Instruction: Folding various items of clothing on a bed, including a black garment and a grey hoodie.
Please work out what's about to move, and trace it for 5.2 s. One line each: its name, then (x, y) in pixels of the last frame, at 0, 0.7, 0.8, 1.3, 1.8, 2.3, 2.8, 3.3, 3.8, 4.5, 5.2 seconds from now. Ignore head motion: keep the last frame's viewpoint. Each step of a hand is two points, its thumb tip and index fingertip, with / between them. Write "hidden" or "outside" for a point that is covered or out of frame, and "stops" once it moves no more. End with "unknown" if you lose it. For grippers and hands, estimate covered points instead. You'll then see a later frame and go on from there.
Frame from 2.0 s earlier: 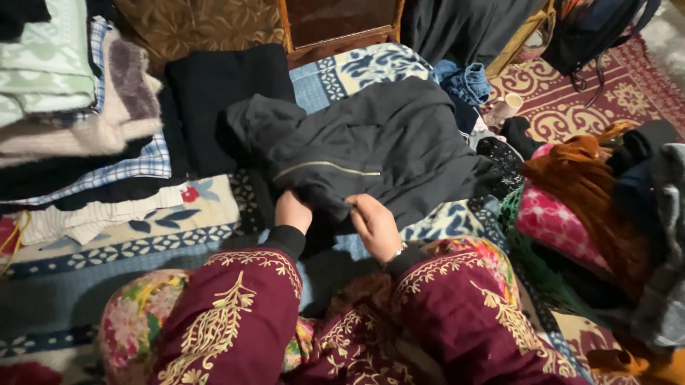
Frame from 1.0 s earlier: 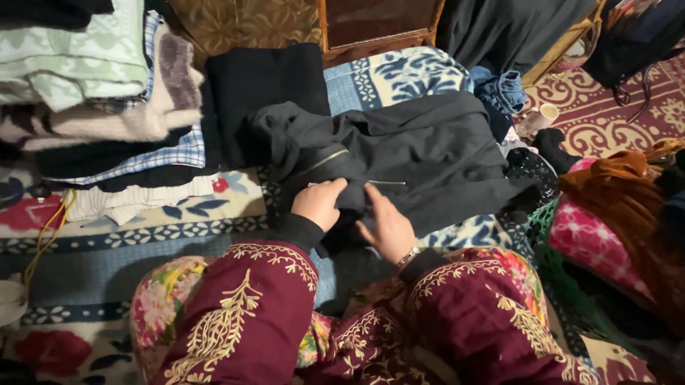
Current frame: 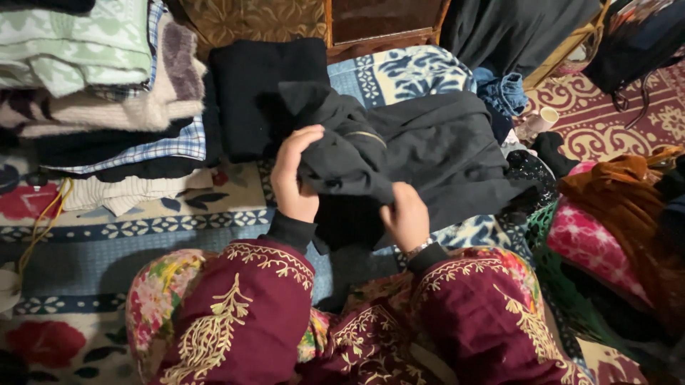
dark grey zippered garment: (407, 160) (395, 172) (395, 170) (389, 176) (367, 181) (345, 108) (359, 118) (364, 114) (364, 125) (363, 126) (372, 162)
left hand: (312, 153)/(322, 137) (298, 191)/(297, 172) (303, 188)/(283, 155) (344, 201)/(340, 182) (270, 161)/(265, 153) (277, 52)/(248, 30) (348, 234)/(355, 232) (317, 206)/(314, 209) (326, 230)/(345, 200) (309, 207)/(313, 205) (293, 254)/(297, 249)
right hand: (385, 207)/(387, 189) (385, 214)/(377, 205) (391, 208)/(384, 195) (389, 142)/(386, 153) (472, 117)/(471, 132) (414, 87)/(425, 67) (413, 210)/(404, 179) (467, 172)/(464, 173) (440, 203)/(429, 184) (431, 182)/(430, 181) (443, 227)/(434, 214)

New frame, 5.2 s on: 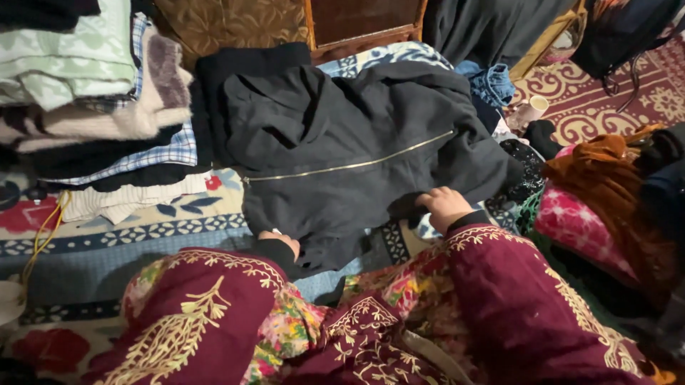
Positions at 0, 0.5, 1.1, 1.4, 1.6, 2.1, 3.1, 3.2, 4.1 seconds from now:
dark grey zippered garment: (359, 155) (358, 150) (358, 141) (358, 143) (358, 141) (368, 171) (364, 168) stops
left hand: (286, 249)/(290, 245) (310, 228)/(306, 207) (299, 197)/(279, 169) (295, 204)/(292, 192) (291, 205)/(293, 198) (294, 233)/(306, 231) (326, 220)/(306, 199) (327, 230)/(314, 209) (367, 228)/(374, 208)
right hand: (433, 215)/(423, 203) (422, 214)/(409, 195) (417, 203)/(409, 193) (418, 198)/(411, 191) (425, 190)/(416, 189) (421, 209)/(415, 209) (396, 221)/(385, 206) (392, 232)/(381, 216) (488, 204)/(488, 210)

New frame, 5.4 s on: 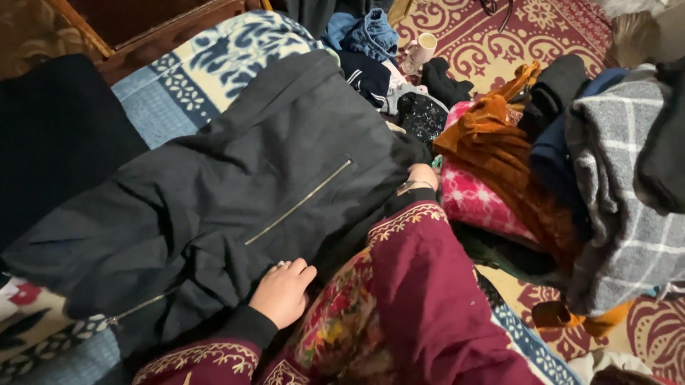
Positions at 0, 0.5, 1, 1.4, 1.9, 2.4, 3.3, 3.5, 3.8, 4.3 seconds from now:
dark grey zippered garment: (241, 203) (246, 203) (246, 202) (248, 204) (245, 209) (241, 192) (238, 192) (245, 184) (249, 188) (250, 199)
left hand: (299, 288)/(308, 282) (313, 277)/(328, 264) (307, 287)/(322, 277) (310, 290)/(322, 279) (313, 277)/(321, 267) (299, 255)/(302, 244) (299, 259)/(300, 241) (278, 253)/(282, 232) (230, 289)/(237, 262) (210, 321)/(185, 286)
right hand: (405, 175)/(409, 159) (406, 183)/(409, 180) (424, 199)/(420, 187) (411, 196)/(411, 183) (330, 157)/(328, 141) (303, 77)/(300, 80) (256, 118)/(249, 95) (263, 172)/(251, 153) (301, 261)/(297, 241) (277, 288)/(284, 259)

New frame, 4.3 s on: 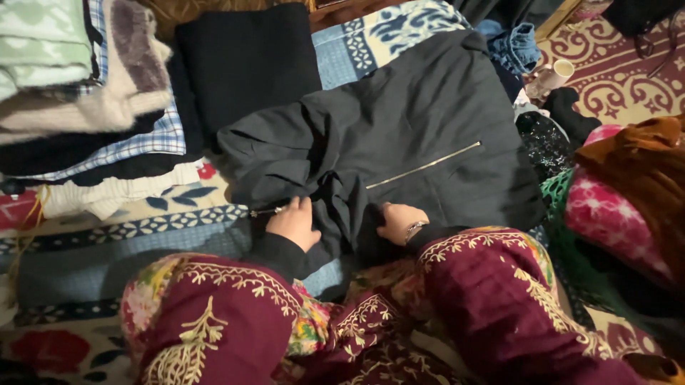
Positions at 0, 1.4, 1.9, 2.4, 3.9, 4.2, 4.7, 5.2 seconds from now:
dark grey zippered garment: (380, 150) (368, 144) (364, 139) (363, 140) (375, 132) stops
left hand: (319, 238)/(306, 204) (292, 202)/(290, 199) (272, 189)/(273, 193) (295, 214)/(277, 186) (337, 228)/(340, 208) (335, 226)/(339, 207) (337, 227)/(341, 194) (324, 219)/(338, 191)
right hand: (376, 234)/(386, 213) (471, 193)/(476, 193) (454, 150)/(456, 143) (452, 156)/(460, 120) (495, 109)/(540, 81) (489, 110)/(503, 102) (533, 147)/(529, 138) (450, 184)/(437, 152)

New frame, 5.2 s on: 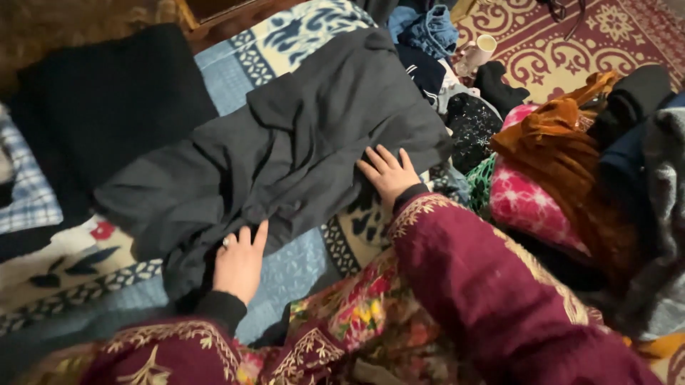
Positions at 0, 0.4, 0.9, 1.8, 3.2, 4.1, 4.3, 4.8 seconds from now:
dark grey zippered garment: (294, 150) (281, 162) (287, 173) (285, 172) (282, 176) (282, 176) (286, 174) (293, 172)
left hand: (253, 259)/(264, 225) (256, 260)/(270, 236) (241, 247)/(251, 226) (220, 229)/(211, 222) (248, 234)/(240, 225) (253, 241)/(248, 234) (257, 258)/(261, 249) (269, 272)/(263, 259)
right hand: (382, 194)/(363, 163) (382, 169)/(371, 154) (330, 167)/(333, 141) (291, 163)/(298, 163) (333, 180)/(335, 148) (396, 130)/(393, 122) (400, 131)/(395, 133) (422, 134)/(438, 121)

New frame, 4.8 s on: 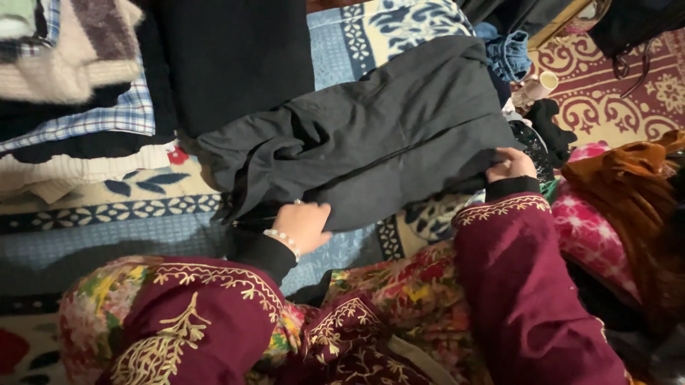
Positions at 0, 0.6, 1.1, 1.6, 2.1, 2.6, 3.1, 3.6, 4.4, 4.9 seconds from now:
left hand: (325, 230)/(321, 217) (330, 209)/(331, 195) (327, 209)/(318, 193) (322, 241)/(307, 228) (324, 222)/(319, 181) (337, 226)/(336, 207) (346, 227)/(361, 187) (367, 222)/(374, 185) (351, 205)/(353, 172) (343, 178)/(353, 161)
right hand: (492, 141)/(508, 133) (362, 182)/(356, 165) (349, 184)/(362, 195) (352, 188)/(339, 168) (352, 182)/(345, 165) (425, 167)/(424, 157) (496, 134)/(507, 126) (383, 165)/(382, 131) (422, 143)/(429, 110) (464, 121)/(481, 96)

